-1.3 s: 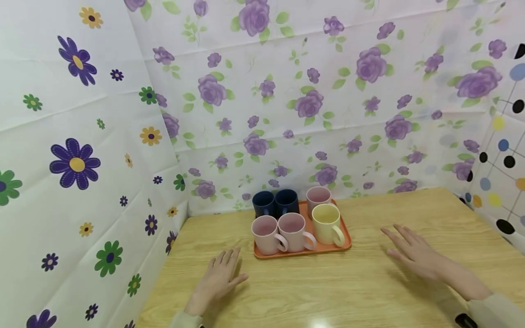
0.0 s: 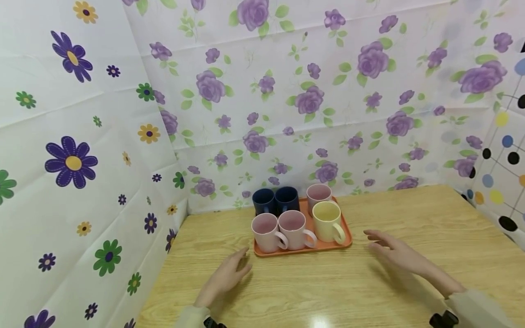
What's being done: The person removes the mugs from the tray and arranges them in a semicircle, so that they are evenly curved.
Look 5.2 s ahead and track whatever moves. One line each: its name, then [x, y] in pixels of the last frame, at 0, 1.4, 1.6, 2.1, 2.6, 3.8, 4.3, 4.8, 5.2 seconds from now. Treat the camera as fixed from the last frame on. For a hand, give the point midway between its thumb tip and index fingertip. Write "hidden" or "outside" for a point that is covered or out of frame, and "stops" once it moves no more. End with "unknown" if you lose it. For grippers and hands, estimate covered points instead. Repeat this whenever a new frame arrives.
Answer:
yellow mug: [326, 220] [327, 222] [327, 221] [329, 224] [333, 224] [321, 233] [311, 247] [301, 269] [290, 286]
right hand: [362, 234] [333, 231] [333, 231] [339, 231] [346, 230] [338, 236] [331, 247] [321, 261] [312, 274]

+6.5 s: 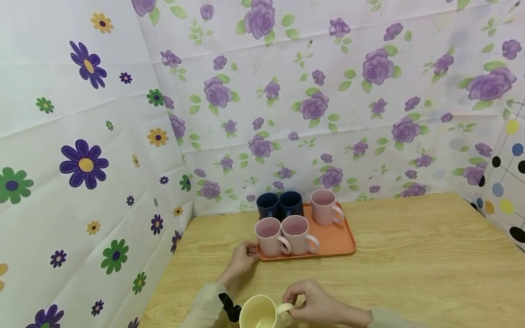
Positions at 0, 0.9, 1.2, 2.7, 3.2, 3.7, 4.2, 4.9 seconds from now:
yellow mug: [259, 315] [242, 322] stops
pink mug: [295, 234] [295, 234] [295, 234] [295, 234] [297, 235] [302, 234] [303, 240] [301, 246]
right hand: [282, 307] [268, 321] [277, 305] [308, 239] [309, 243] [315, 242] [319, 245] [319, 252]

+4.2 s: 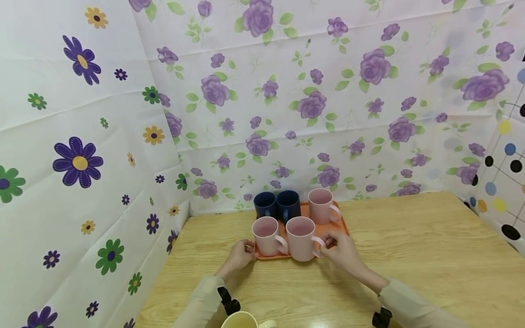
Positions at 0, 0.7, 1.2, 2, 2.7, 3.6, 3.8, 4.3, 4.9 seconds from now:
pink mug: [301, 239] [299, 245] [290, 255] [269, 282] [257, 293] stops
right hand: [317, 244] [317, 251] [310, 257] [290, 279] [278, 288] [278, 292] [278, 286] [280, 269] [282, 249]

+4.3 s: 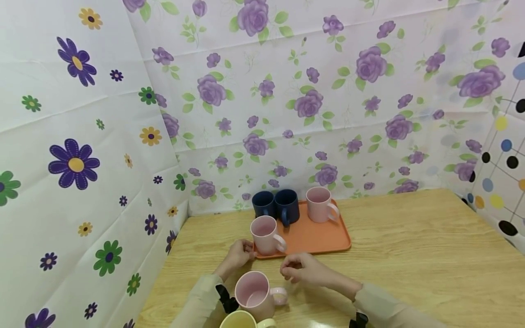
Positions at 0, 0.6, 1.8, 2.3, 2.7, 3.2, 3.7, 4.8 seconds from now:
pink mug: [264, 235] [264, 235] [264, 235] [265, 235] [267, 236] [270, 238] [272, 253] [274, 264]
right hand: [278, 268] [280, 248] [279, 243] [274, 240] [277, 242] [281, 243] [286, 257] [290, 271]

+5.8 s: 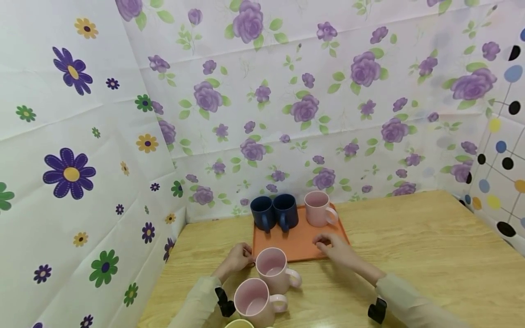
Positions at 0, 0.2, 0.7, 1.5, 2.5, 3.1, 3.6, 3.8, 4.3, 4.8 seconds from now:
pink mug: [317, 209] [317, 209] [317, 208] [320, 214] [315, 229] [313, 248] [308, 263] stops
right hand: [310, 241] [317, 231] [326, 212] [323, 222] [325, 236] [325, 254] [323, 268] [323, 271] [323, 271] [320, 265]

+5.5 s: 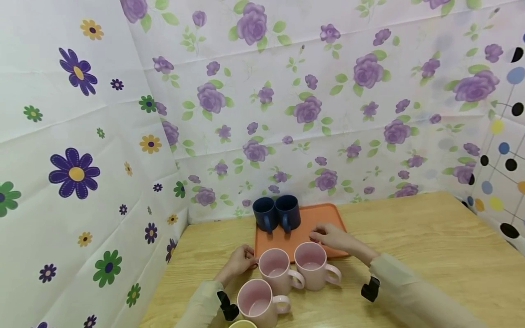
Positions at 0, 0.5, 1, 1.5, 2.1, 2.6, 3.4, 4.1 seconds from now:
dark blue mug: [288, 211] [288, 211] [288, 211] [288, 216] [303, 222] [322, 223] [348, 242] [365, 263]
right hand: [306, 233] [293, 228] [286, 226] [289, 227] [313, 227] [332, 229] [363, 248] [379, 270]

